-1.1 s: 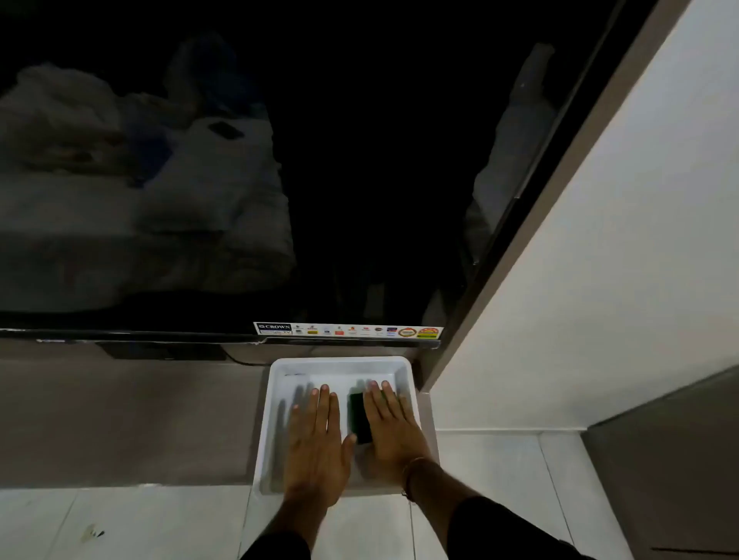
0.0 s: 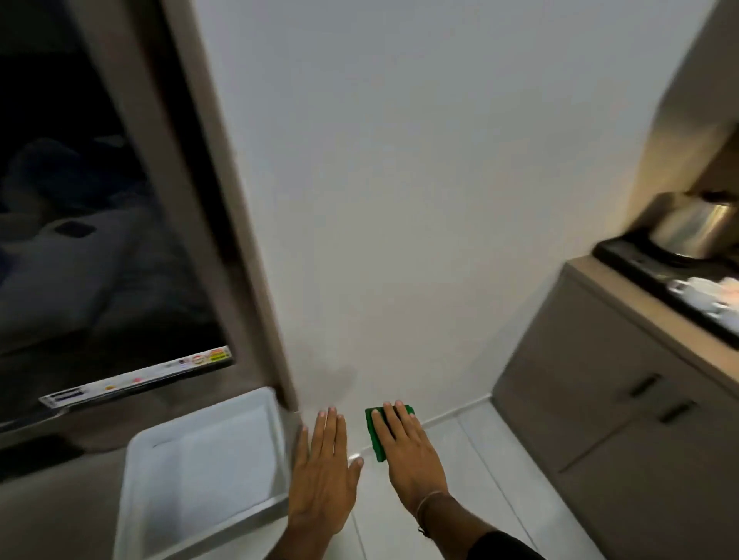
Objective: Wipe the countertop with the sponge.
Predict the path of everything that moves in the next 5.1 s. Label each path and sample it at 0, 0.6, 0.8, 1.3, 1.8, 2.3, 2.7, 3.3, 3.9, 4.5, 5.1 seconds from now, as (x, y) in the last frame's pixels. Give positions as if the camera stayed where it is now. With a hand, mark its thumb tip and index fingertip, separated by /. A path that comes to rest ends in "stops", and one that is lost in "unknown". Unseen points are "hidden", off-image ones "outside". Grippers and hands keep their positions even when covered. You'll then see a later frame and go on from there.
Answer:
green sponge: (387, 428) outside outside outside outside outside outside outside outside outside outside
left hand: (373, 453)/(347, 418) (717, 458)/(685, 406) outside outside outside stops
right hand: (409, 470)/(387, 417) outside outside outside outside outside outside outside outside outside outside

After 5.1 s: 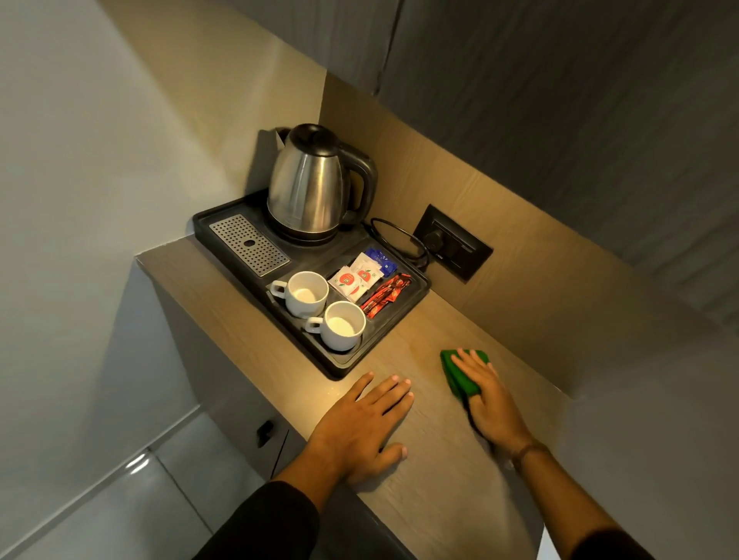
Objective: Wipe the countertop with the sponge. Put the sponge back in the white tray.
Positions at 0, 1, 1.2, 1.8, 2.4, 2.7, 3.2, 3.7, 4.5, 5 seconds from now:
green sponge: (464, 372) (485, 383) (461, 449) (499, 468) (515, 449) (457, 455) (430, 533) outside hidden hidden
left hand: (408, 442)/(412, 391) (407, 443)/(412, 391) (408, 442)/(412, 389) (407, 443)/(411, 389) (406, 442)/(410, 389) (405, 443)/(408, 391) (295, 547)/(299, 461) unknown
right hand: (477, 399)/(454, 355) (490, 409)/(476, 370) (473, 487)/(454, 436) (507, 508)/(494, 447) (511, 486)/(510, 435) (452, 509)/(451, 443) outside/(428, 498) outside unknown

